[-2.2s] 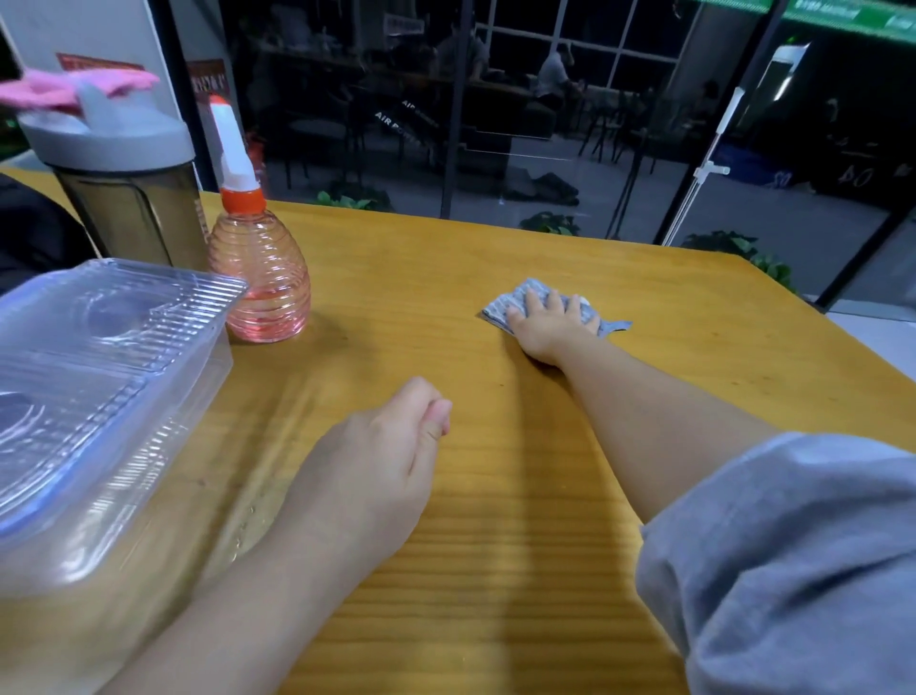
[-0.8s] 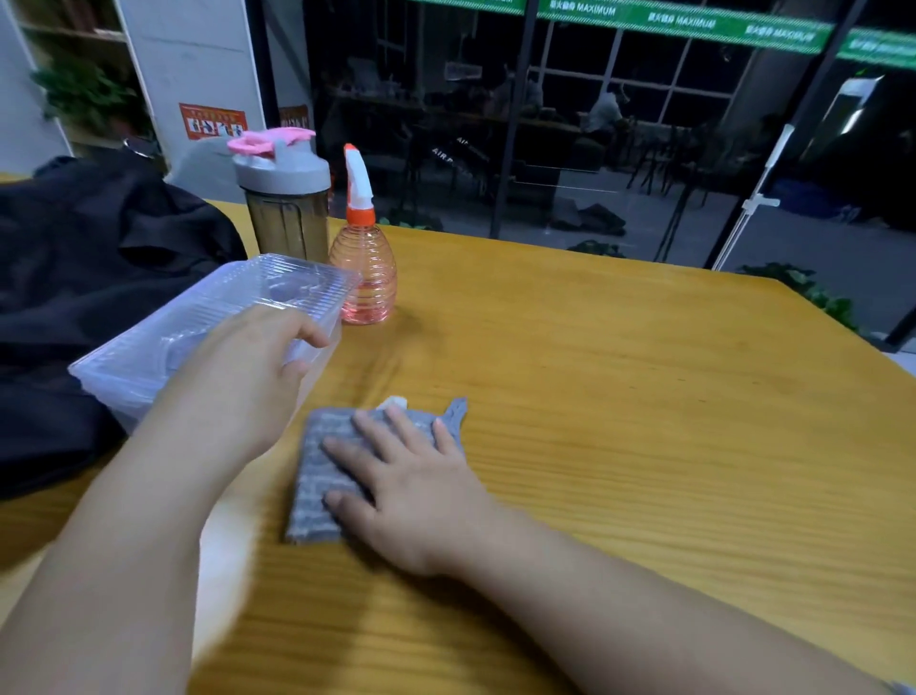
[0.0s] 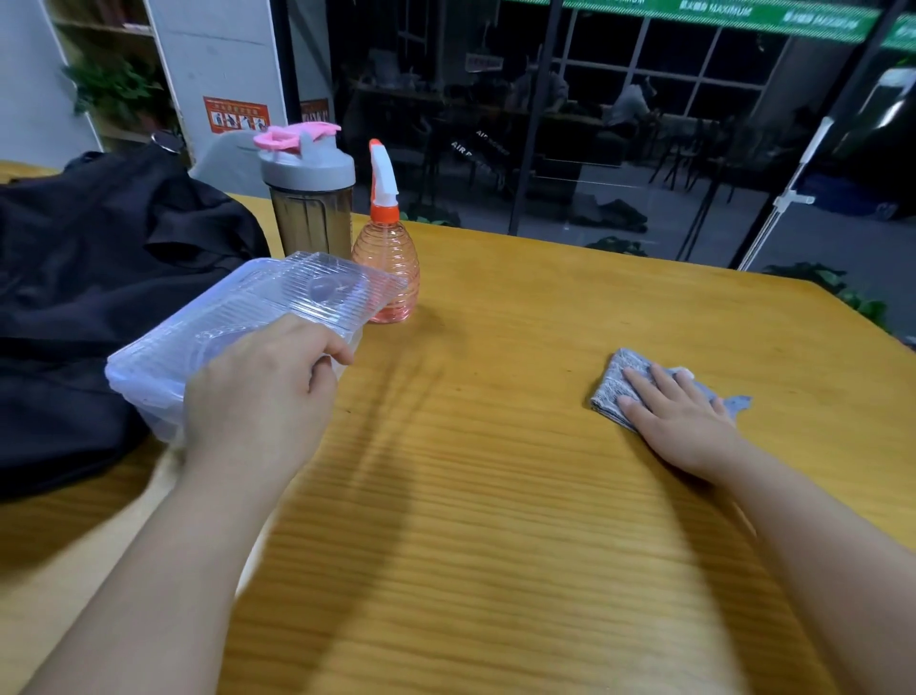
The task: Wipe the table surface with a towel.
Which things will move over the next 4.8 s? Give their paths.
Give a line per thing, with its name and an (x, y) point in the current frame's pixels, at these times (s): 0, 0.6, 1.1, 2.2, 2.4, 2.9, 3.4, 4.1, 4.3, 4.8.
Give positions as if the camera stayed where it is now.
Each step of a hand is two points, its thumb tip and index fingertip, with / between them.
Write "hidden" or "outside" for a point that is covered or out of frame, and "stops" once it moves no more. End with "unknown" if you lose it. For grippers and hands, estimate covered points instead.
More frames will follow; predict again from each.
gray striped towel: (647, 390) (483, 503) (395, 459) (653, 378) (636, 410) (540, 468) (540, 352) (721, 366) (771, 394) (767, 481)
clear plastic box with blue-rimmed lid: (193, 365) (192, 369) (192, 366) (253, 379) stops
left hand: (313, 358)/(347, 359) (314, 352)/(346, 356) (313, 365)/(346, 365) (315, 371)/(351, 369) (396, 398)/(418, 407) (460, 463)/(469, 476) (447, 457)/(464, 465) (450, 451)/(462, 463) (451, 458)/(464, 467) (477, 472)/(491, 478)
right hand: (623, 397)/(621, 367) (471, 549)/(437, 468) (367, 487)/(360, 427) (627, 381)/(632, 359) (614, 421)/(610, 386) (519, 491)/(504, 434) (525, 354)/(523, 332) (708, 364)/(709, 346) (758, 393)/(760, 373) (746, 489)/(738, 448)

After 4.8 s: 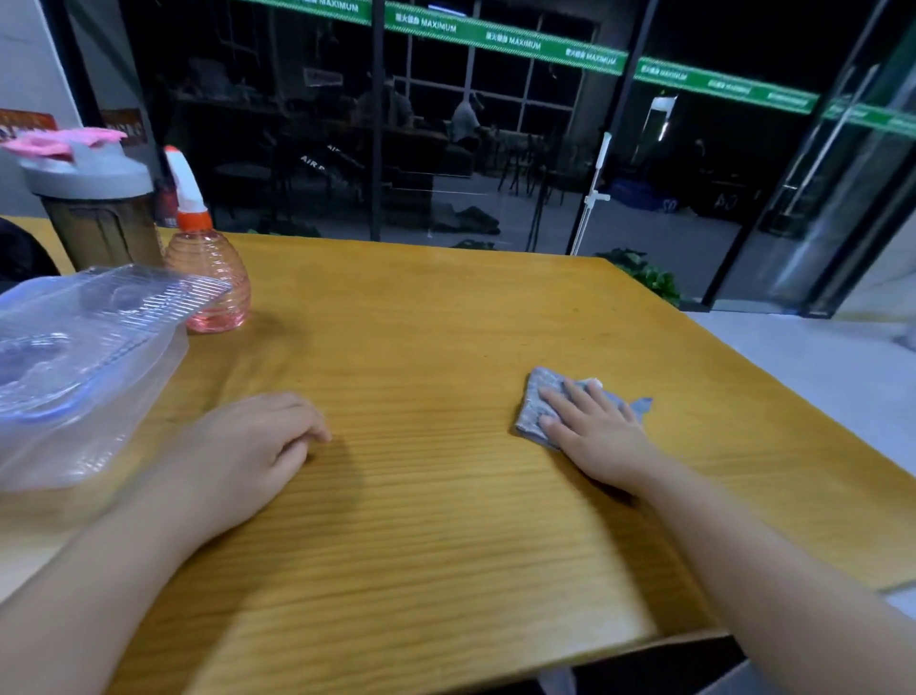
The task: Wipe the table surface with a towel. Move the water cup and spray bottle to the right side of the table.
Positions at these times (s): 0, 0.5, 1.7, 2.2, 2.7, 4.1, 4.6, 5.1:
gray striped towel: (558, 406) (483, 372) (788, 470) (844, 471) (857, 460) hidden hidden hidden
left hand: (306, 442)/(326, 448) (299, 446)/(319, 450) (323, 463)/(351, 444) unknown
right hand: (543, 414)/(539, 386) (471, 376)/(470, 354) (767, 472)/(767, 442) (826, 465)/(831, 447) (842, 451)/(846, 443) (473, 351)/(484, 280) (313, 338)/(306, 281) (327, 368)/(318, 321)

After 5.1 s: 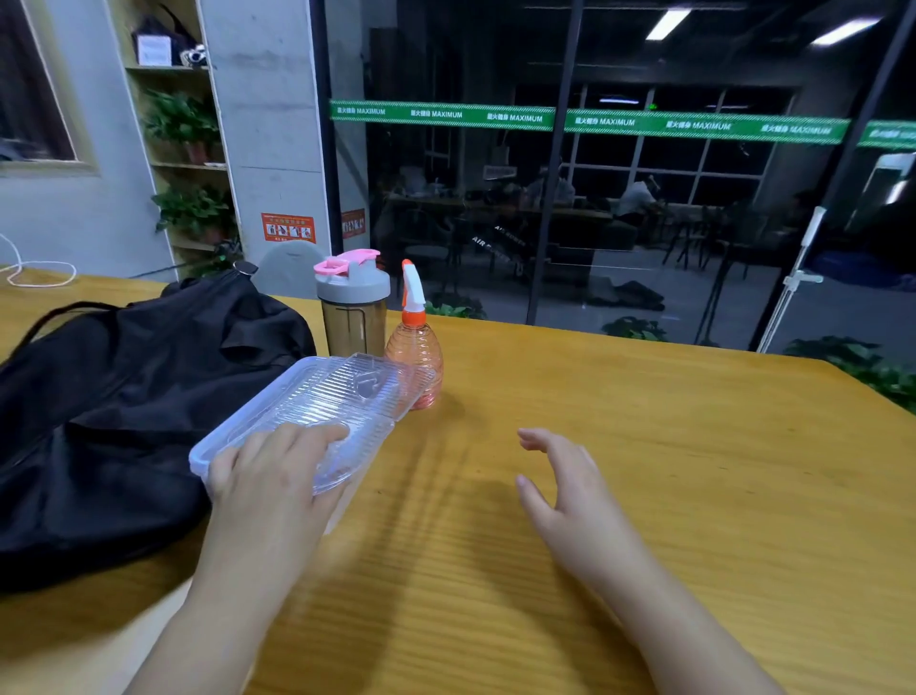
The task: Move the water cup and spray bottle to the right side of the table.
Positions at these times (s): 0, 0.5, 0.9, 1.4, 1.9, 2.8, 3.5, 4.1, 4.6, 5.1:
orange spray bottle: (414, 350) (414, 350) (414, 350) (415, 351) (430, 356) (522, 376) (568, 400) (744, 445) (870, 479) outside
shaker cup with gray and pink lid: (353, 305) (353, 305) (353, 305) (353, 305) (353, 305) (358, 311) (401, 315) (583, 337) (705, 371) (783, 406)
left hand: (346, 481)/(342, 438) (357, 491)/(339, 458) (358, 466)/(338, 458) (345, 459)/(340, 456) (339, 424)/(345, 403) (342, 278)/(327, 267) (415, 281)/(391, 297) (596, 294)/(577, 314) (717, 321)/(687, 325) (815, 343)/(786, 356)
right hand: (515, 473)/(511, 424) (446, 429)/(440, 384) (415, 336)/(409, 300) (395, 287)/(436, 265) (448, 303)/(442, 288) (517, 300)/(534, 281) (574, 331)/(577, 327) (761, 374)/(768, 367) (894, 404)/(908, 397) outside

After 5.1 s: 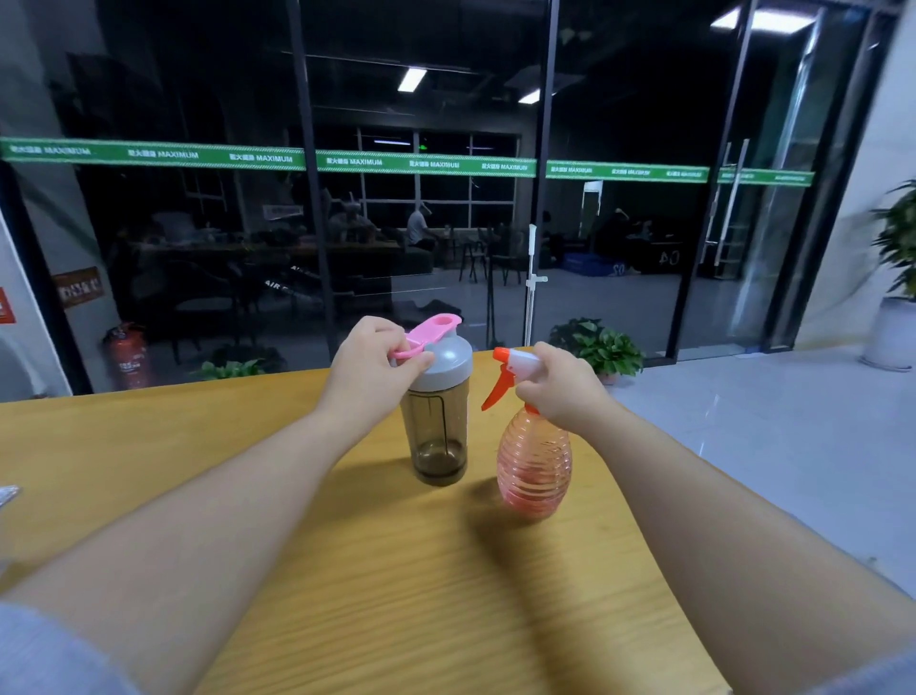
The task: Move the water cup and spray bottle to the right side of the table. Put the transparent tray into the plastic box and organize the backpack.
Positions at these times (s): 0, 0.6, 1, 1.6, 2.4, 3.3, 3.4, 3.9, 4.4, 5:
shaker cup with gray and pink lid: (437, 407) (461, 405) (472, 400) (490, 399) (506, 385) stops
transparent ribbed tray: (7, 496) (7, 496) (7, 496) (7, 496) (7, 496) (7, 496) (7, 496) (7, 496) (7, 496) (53, 535)
left hand: (426, 352)/(411, 367) (471, 331)/(454, 353) (507, 305)/(502, 328) (505, 324)/(482, 333) (484, 326)/(493, 300) (313, 396)/(286, 321) (253, 410)/(227, 331) outside outside outside
right hand: (524, 383)/(531, 379) (522, 385)/(523, 359) (517, 381)/(524, 378) (519, 379)/(517, 374) (526, 382)/(532, 367) (358, 453)/(366, 381) (303, 469)/(310, 395) (25, 577)/(57, 473) outside outside

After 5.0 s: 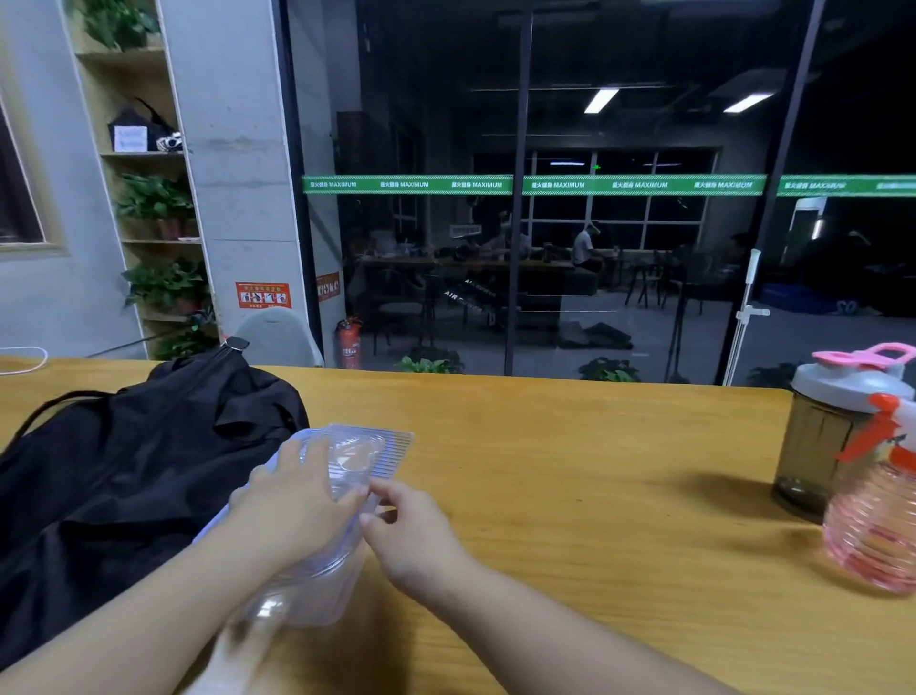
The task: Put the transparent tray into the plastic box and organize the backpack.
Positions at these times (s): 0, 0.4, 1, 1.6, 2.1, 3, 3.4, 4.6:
transparent ribbed tray: (348, 473) (354, 472) (476, 445) (621, 478) (721, 532) (754, 533) (748, 517) (754, 524)
left hand: (365, 475)/(328, 431) (375, 470)/(327, 423) (443, 454)/(409, 399) (573, 476)/(560, 444) (733, 569)/(699, 552) (795, 627)/(780, 599) (791, 606)/(759, 581) (641, 519)/(619, 509)
right hand: (366, 508)/(353, 484) (365, 499)/(367, 474) (518, 477)/(499, 435) (627, 492)/(632, 462) (737, 549)/(734, 515) (785, 553)/(765, 539) (791, 562)/(756, 561) (672, 525)/(642, 510)

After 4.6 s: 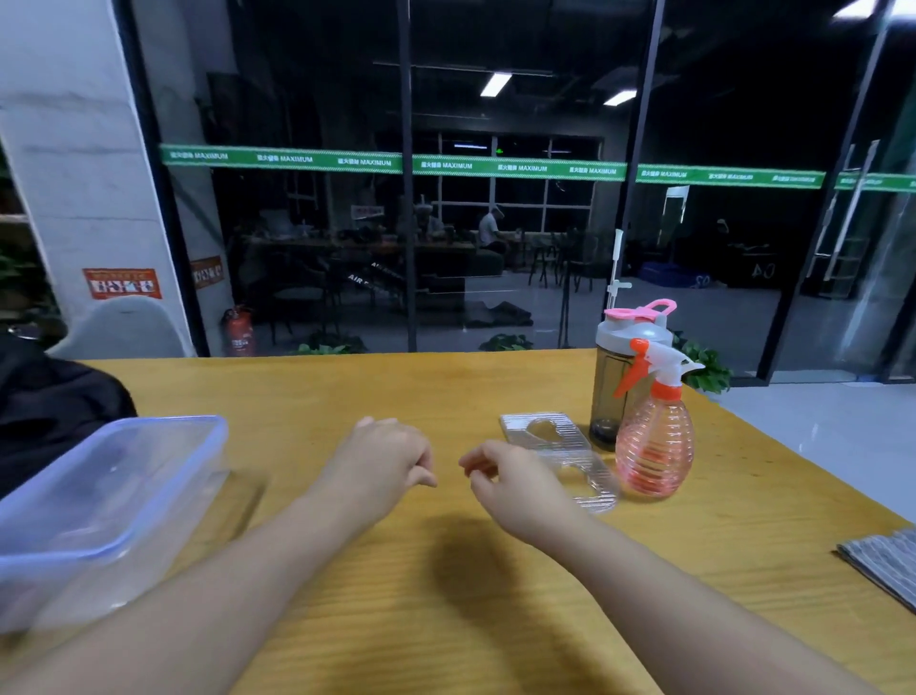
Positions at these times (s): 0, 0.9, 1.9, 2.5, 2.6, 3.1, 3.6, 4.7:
clear plastic box with blue-rimmed lid: (107, 509) (84, 514) (277, 433) (420, 424) (431, 425) (468, 430) (472, 436) (435, 450)
left hand: (448, 464)/(433, 459) (138, 468)/(150, 466) (304, 440)/(283, 408) (435, 444)/(420, 413) (440, 446)/(426, 415) (469, 446)/(459, 427) (465, 451)/(466, 429) (130, 455)/(92, 393)
right hand: (475, 466)/(456, 457) (151, 540)/(173, 461) (296, 452)/(324, 415) (444, 434)/(465, 410) (455, 433)/(474, 411) (501, 432)/(511, 416) (511, 433)/(506, 426) (205, 474)/(210, 414)

